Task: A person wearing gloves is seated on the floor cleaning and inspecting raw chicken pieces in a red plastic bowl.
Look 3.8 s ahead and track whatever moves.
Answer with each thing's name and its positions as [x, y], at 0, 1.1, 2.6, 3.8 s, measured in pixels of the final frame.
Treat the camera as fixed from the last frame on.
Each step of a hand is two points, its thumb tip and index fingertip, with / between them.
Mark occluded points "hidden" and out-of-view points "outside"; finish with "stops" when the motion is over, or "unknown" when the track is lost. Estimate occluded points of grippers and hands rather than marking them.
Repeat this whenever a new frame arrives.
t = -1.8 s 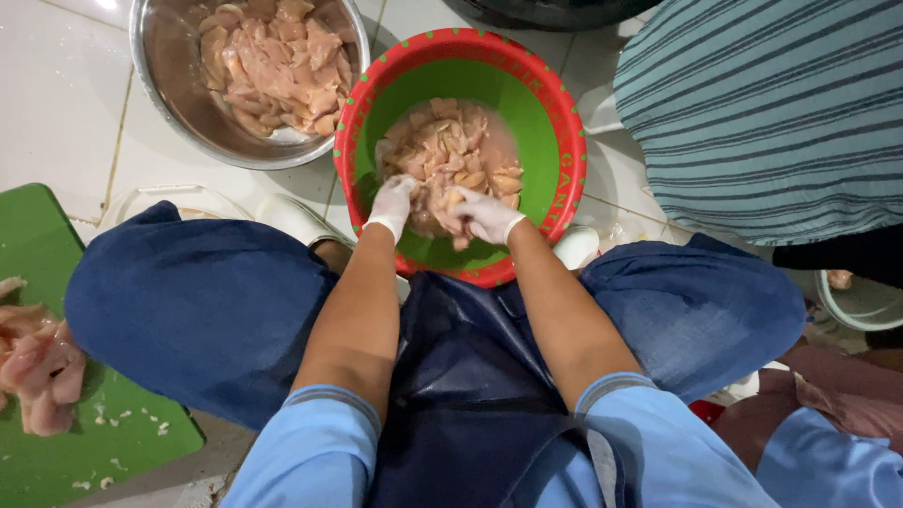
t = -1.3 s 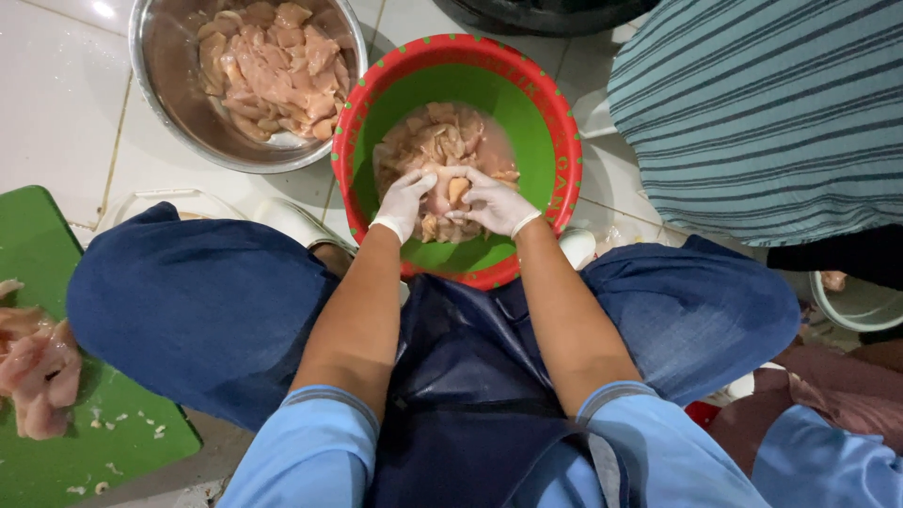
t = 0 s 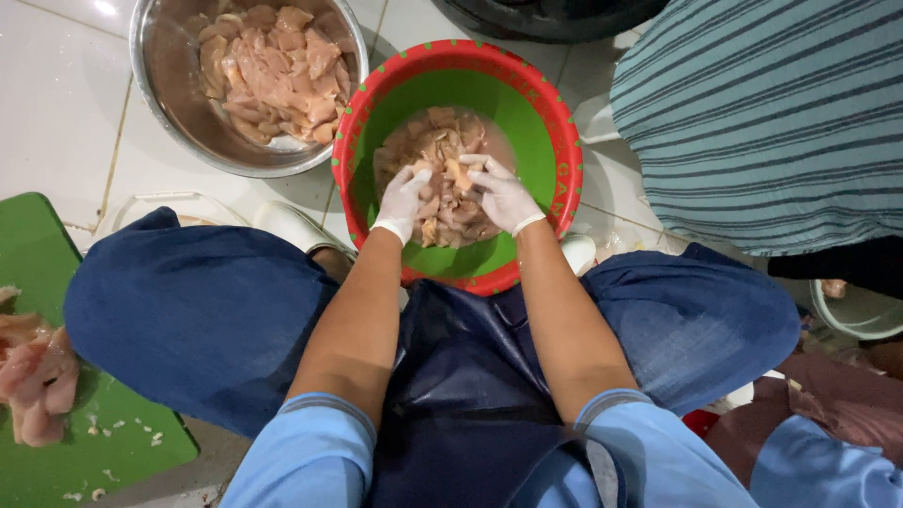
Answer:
left hand: [428, 167]/[426, 174] [391, 184]/[392, 186] [429, 219]/[422, 224] [443, 190]/[445, 184]
right hand: [466, 170]/[460, 155] [421, 155]/[412, 149] [480, 244]/[472, 238] [454, 192]/[451, 181]

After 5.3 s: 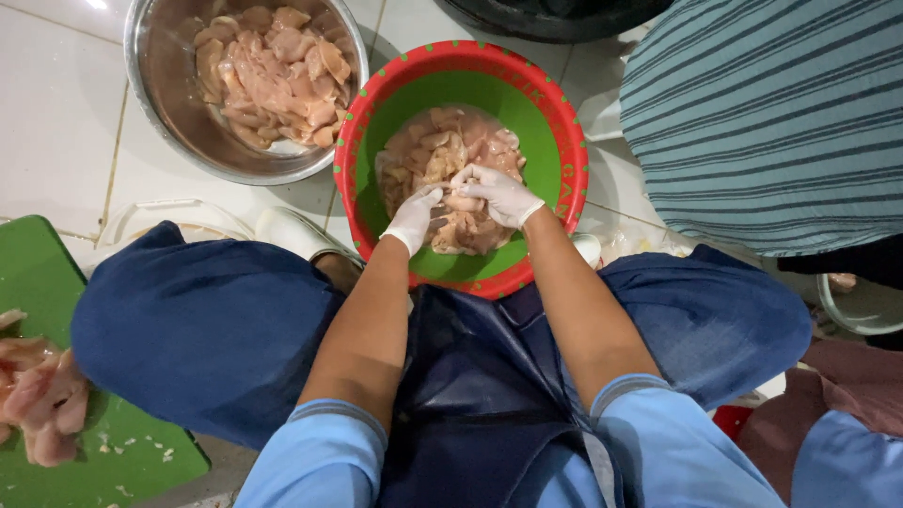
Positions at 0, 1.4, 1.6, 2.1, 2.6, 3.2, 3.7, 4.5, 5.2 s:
long raw chicken strip: hidden [452, 174] [456, 179] [444, 174] [437, 158] [435, 155] [437, 157] hidden hidden
left hand: [440, 191]/[447, 185] [442, 174]/[447, 168] [451, 183]/[454, 163] [440, 158]/[435, 167] [410, 138]/[402, 147] [449, 168]/[435, 161] [441, 162]/[435, 155] [370, 132]/[358, 113] [453, 199]/[451, 186]
right hand: [455, 191]/[454, 183] [470, 165]/[464, 159] [461, 169]/[456, 165] [448, 178]/[452, 181] [467, 169]/[463, 163] [452, 165]/[452, 157] [457, 157]/[450, 155] [471, 236]/[450, 235] [460, 209]/[452, 180]

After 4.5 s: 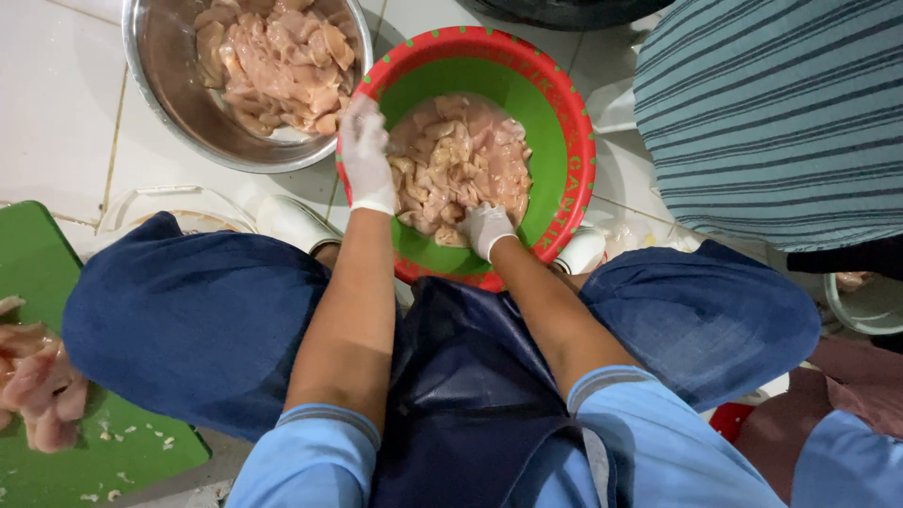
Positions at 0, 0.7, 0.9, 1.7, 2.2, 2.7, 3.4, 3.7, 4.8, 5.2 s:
flat oval raw chicken slice: hidden [469, 180] [469, 171] [432, 152] [430, 130] [331, 66] [291, 55] stops
plump raw chicken strip: hidden hidden hidden [505, 167] [500, 163] [501, 160] [513, 154] [521, 148] [465, 158] [458, 153]
pale raw chicken piece: hidden hidden hidden hidden hidden hidden [470, 166] [433, 141] hidden hidden
left hand: [377, 118]/[366, 99] [460, 189]/[458, 176] [463, 180]/[458, 170] [426, 145]/[432, 150] [434, 142]/[430, 134] [343, 88]/[302, 79] [465, 171]/[462, 161] [432, 142]/[432, 135] [443, 146]/[449, 133] [443, 167]/[446, 151]
right hand: [477, 228]/[455, 226] [467, 200]/[460, 171] [462, 196]/[461, 171] [482, 176]/[485, 160] [489, 174]/[490, 148] [481, 169]/[481, 145] [487, 161]/[489, 140] [507, 148]/[501, 137] [480, 158]/[476, 131] [475, 148]/[471, 129]

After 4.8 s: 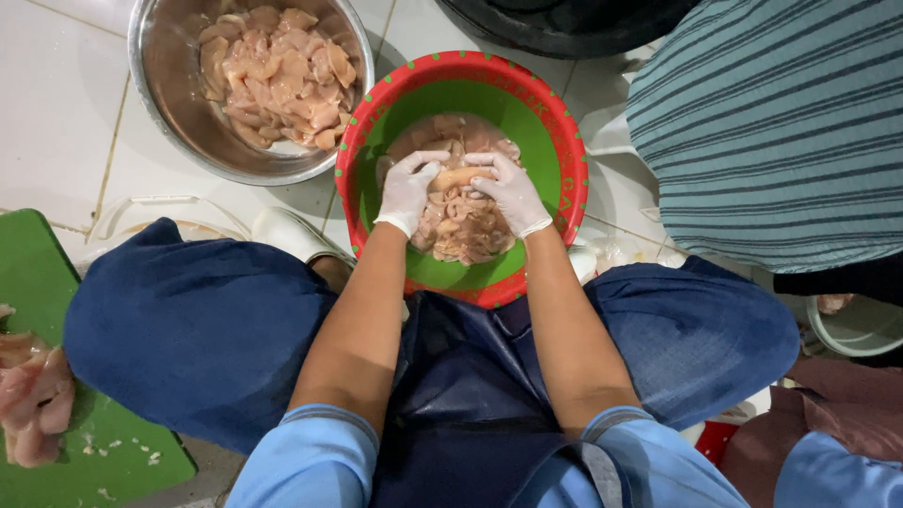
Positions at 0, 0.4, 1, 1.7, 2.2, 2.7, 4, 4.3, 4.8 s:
plump raw chicken strip: [459, 176] [451, 171] [397, 141] [396, 119] hidden hidden hidden hidden hidden
broad raw chicken fillet: hidden hidden hidden hidden [464, 195] [460, 198] [452, 183] [428, 165] [279, 63]
left hand: [437, 164]/[443, 152] [437, 184]/[440, 168] [395, 147]/[393, 122] [393, 124]/[391, 95] [429, 185]/[440, 176] [454, 206]/[452, 200] [448, 185]/[443, 182] [421, 156]/[414, 152] [291, 79]/[262, 62]
right hand: [473, 177]/[470, 151] [468, 166]/[465, 148] [438, 198]/[417, 179] [448, 204]/[453, 196] [471, 184]/[471, 177] [468, 210]/[465, 185] [448, 194]/[452, 184] [455, 184]/[456, 178] [448, 169]/[441, 155]

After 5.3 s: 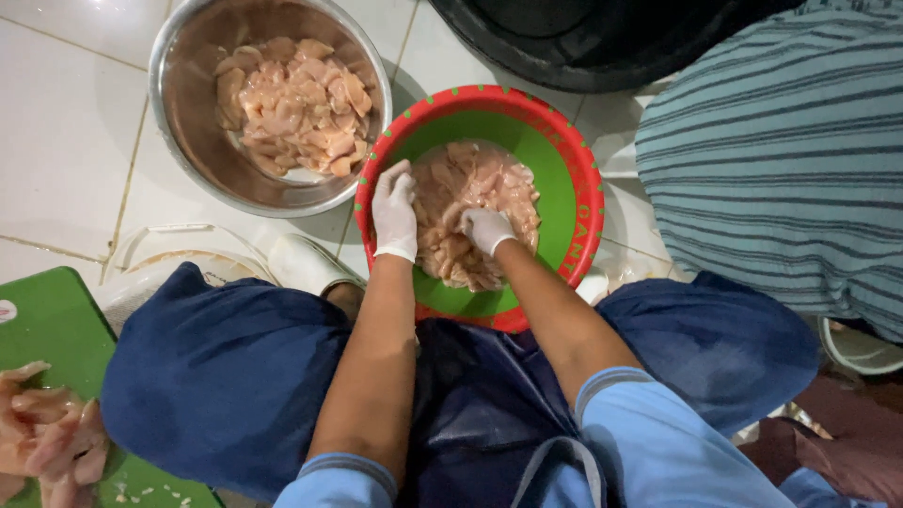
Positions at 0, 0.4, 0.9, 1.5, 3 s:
thin raw chicken strip: [454, 216] [454, 208] [417, 162] [299, 113] hidden
left hand: [408, 177]/[406, 162] [440, 207]/[441, 197] [411, 169]/[404, 169] [314, 135]/[286, 123] [426, 237]/[421, 242]
right hand: [464, 230]/[464, 231] [467, 208]/[462, 197] [448, 164]/[445, 160] [428, 229]/[430, 228] [450, 244]/[440, 237]

